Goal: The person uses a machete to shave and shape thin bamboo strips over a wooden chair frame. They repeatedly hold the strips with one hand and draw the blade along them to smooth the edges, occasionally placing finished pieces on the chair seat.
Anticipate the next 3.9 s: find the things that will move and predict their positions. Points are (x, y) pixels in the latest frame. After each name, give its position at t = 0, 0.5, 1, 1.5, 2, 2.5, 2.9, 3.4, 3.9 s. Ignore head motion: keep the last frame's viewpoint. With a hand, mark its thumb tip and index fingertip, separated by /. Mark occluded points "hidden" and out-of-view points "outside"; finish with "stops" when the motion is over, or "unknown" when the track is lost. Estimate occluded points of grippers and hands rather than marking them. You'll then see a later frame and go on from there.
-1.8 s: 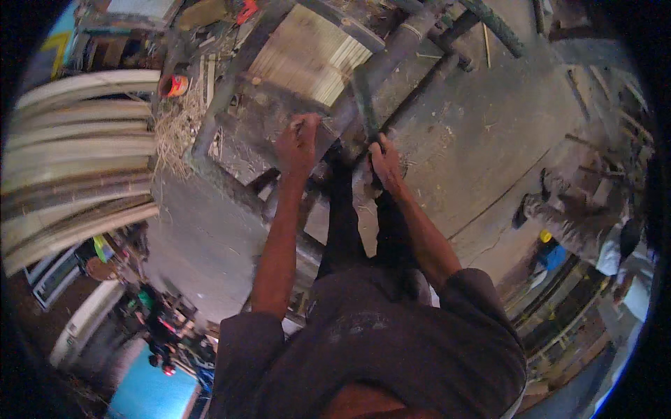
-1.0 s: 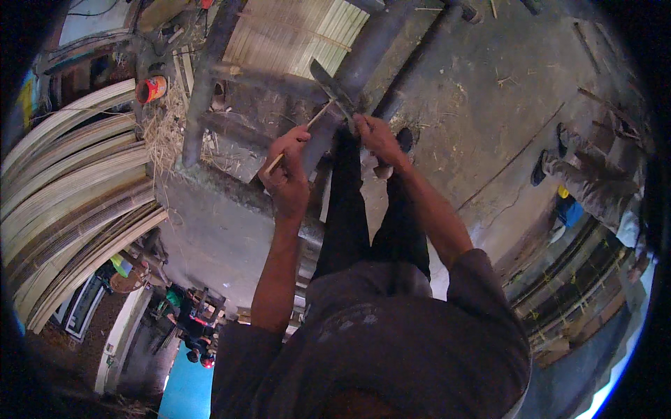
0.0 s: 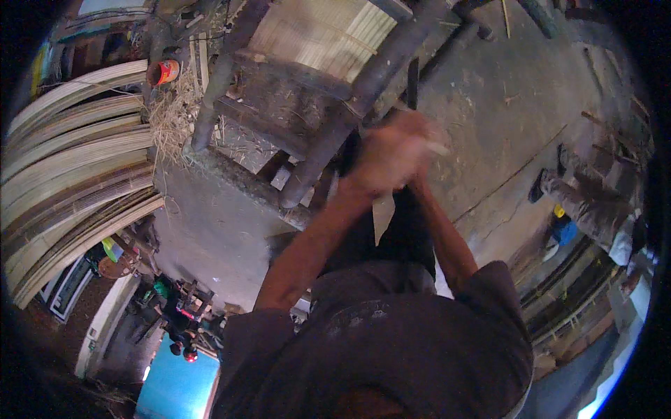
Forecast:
machete with dark handle: (412, 92) (341, 113) (359, 108) (454, 158) (559, 223) (594, 158) (622, 118) (613, 67) hidden
thin bamboo stick: (411, 140) (425, 183) (406, 179) (416, 172) (531, 232) (586, 154) hidden hidden hidden
left hand: (421, 153)/(429, 142) (441, 203)/(439, 193) (417, 198)/(418, 190) (370, 150)/(389, 152) (512, 224)/(507, 219) (580, 157)/(579, 146) unknown
right hand: (402, 139)/(404, 132) (344, 155)/(344, 129) (354, 154)/(358, 129) (442, 181)/(454, 164) (554, 234)/(559, 217) (588, 171)/(588, 159) (614, 134)/(620, 129) (614, 85)/(614, 80) unknown

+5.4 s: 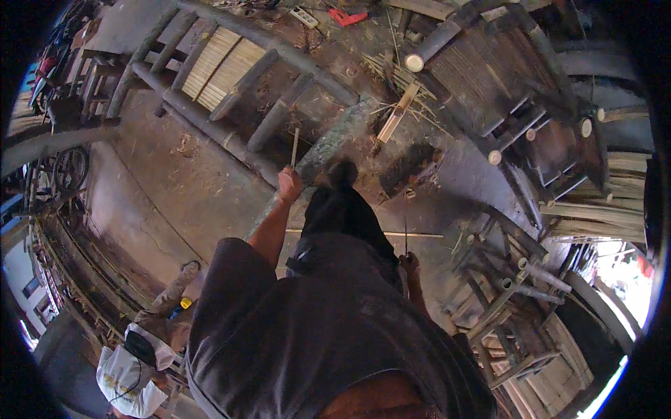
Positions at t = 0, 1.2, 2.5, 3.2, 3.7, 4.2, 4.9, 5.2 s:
machete with dark handle: (406, 237) (389, 262) (395, 246) (465, 321) (421, 297) (463, 326) (500, 284) (482, 285)
thin bamboo stick: (294, 157) (286, 172) (315, 174) (454, 287) (438, 264) (457, 315) (439, 335) (439, 327)
left hand: (295, 172)/(292, 171) (279, 181)/(276, 176) (316, 178)/(317, 173) (461, 288)/(464, 284) (454, 264)/(455, 262) (472, 316)/(470, 315) (453, 337)/(458, 331) (456, 329)/(464, 319)
right hand: (401, 257)/(406, 251) (381, 282)/(392, 277) (385, 266)/(395, 261) (450, 322)/(466, 324) (405, 303)/(409, 300) (449, 326)/(456, 326) (477, 310)/(483, 305) (462, 311)/(470, 306)

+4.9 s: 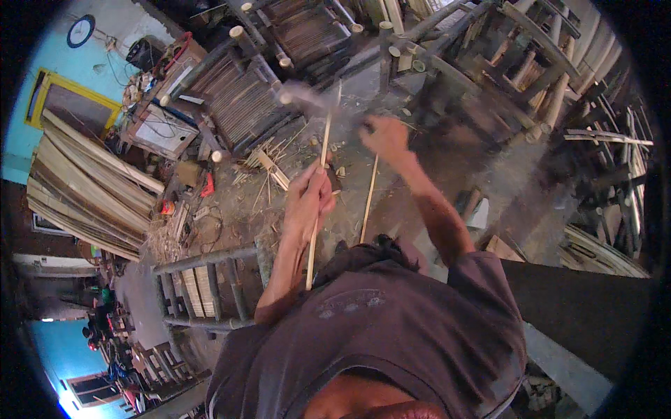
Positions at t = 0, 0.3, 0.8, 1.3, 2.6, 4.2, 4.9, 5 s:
machete with dark handle: (327, 107) (311, 134) (402, 101) (317, 133) (309, 174) (196, 197) (160, 262) (152, 237)
thin bamboo stick: (319, 194) (320, 191) (305, 218) (321, 214) (279, 220) (209, 280) (188, 265) (188, 265)
left hand: (324, 175)/(333, 164) (323, 170)/(329, 156) (309, 191)/(317, 176) (319, 183)/(331, 173) (279, 218)/(273, 211) (207, 283)/(207, 290) (184, 264)/(184, 267) (183, 263)/(187, 264)
right hand: (371, 127)/(372, 118) (358, 150)/(358, 139) (387, 115)/(393, 110) (365, 133)/(365, 124) (330, 194)/(333, 192) (202, 184)/(195, 187) (167, 242)/(161, 243) (166, 242)/(160, 242)

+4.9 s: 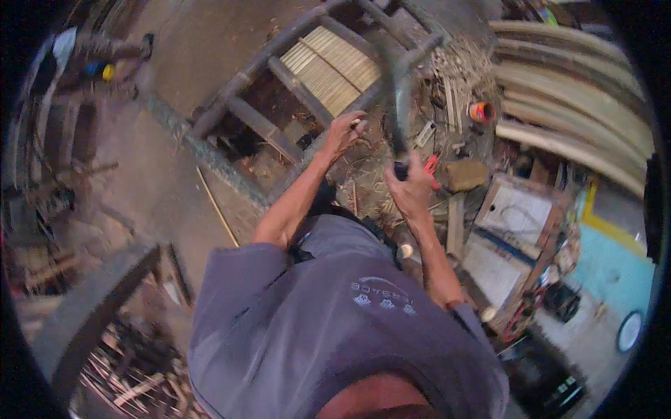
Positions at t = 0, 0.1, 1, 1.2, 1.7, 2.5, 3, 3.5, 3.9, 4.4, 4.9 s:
machete with dark handle: (398, 117) (429, 162) (520, 195) (385, 118) (416, 85) (364, 108) (392, 93) (394, 167) (352, 134) (352, 137) (352, 129)
thin bamboo stick: (356, 124) (360, 121) (360, 121) (358, 118) (359, 117) (350, 120) (347, 120) (342, 125) (334, 132) stops
left hand: (365, 121)/(363, 116) (369, 121)/(364, 120) (370, 115)/(359, 126) (363, 114)/(356, 121) (363, 116)/(360, 127) (355, 117)/(352, 126) (357, 116)/(347, 124) (354, 118)/(346, 124) (348, 123)/(348, 124) (351, 124)/(343, 121) (334, 127)/(334, 130)
right hand: (392, 167)/(408, 157) (394, 168)/(410, 159) (417, 148)/(434, 142) (385, 167)/(398, 158) (398, 153)/(413, 139) (375, 166)/(386, 153) (381, 160)/(391, 154) (374, 160)/(386, 154) (365, 177)/(378, 167) (361, 181)/(372, 170) (350, 151)/(354, 149)

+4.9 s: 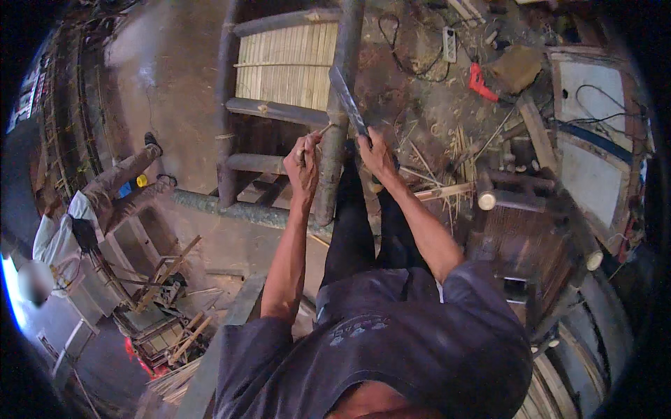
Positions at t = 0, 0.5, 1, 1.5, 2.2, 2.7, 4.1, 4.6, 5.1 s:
machete with dark handle: (350, 107) (337, 109) (355, 90) (344, 121) (334, 126) (366, 164) (457, 51) (269, 95) (215, 85)
thin bamboo stick: (313, 141) (314, 141) (307, 152) (302, 151) (410, 175) (335, 154) (362, 151) (295, 107) (255, 151)
left hand: (310, 137)/(317, 136) (309, 143)/(317, 143) (288, 168)/(301, 171) (277, 168)/(291, 170) (417, 192)/(428, 175) (300, 154)/(309, 138) (361, 116)/(367, 94) (286, 90)/(299, 95) (226, 136)/(225, 119)
right hand: (361, 132)/(368, 124) (349, 129)/(355, 137) (359, 119)/(360, 124) (353, 141)/(354, 143) (338, 162)/(339, 141) (352, 188)/(354, 164) (482, 110)/(491, 70) (339, 73)/(318, 63) (264, 51)/(250, 45)

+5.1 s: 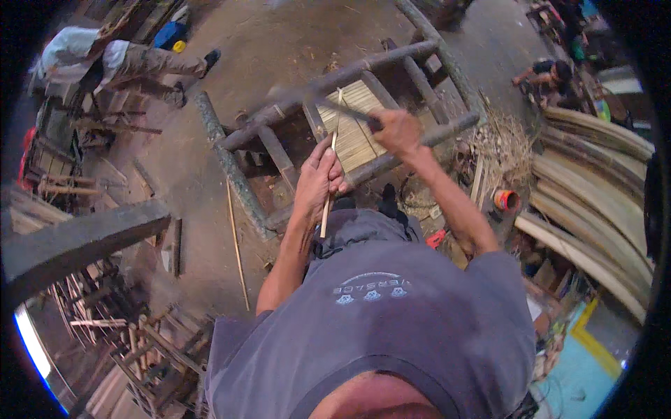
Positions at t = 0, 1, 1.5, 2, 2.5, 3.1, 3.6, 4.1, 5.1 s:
machete with dark handle: (338, 107) (367, 123) (363, 128) (396, 110) (430, 156) (471, 178) (457, 157) (493, 162) (479, 171)
thin bamboo stick: (330, 173) (395, 204) (400, 200) (394, 208) (410, 173) (395, 134) (408, 134) (443, 134) (447, 135)
left hand: (331, 152)/(334, 140) (395, 186)/(395, 166) (402, 172)/(398, 156) (394, 191)/(400, 184) (405, 165)/(411, 172) (392, 128)/(387, 124) (412, 134)/(411, 127) (448, 133)/(446, 126) (450, 133)/(450, 131)
right hand: (377, 129)/(375, 116) (408, 121)/(401, 110) (402, 126)/(399, 116) (421, 130)/(414, 117) (437, 181)/(439, 164) (465, 203)/(476, 193) (460, 194)/(466, 181) (481, 165)/(485, 161) (501, 167)/(499, 159)

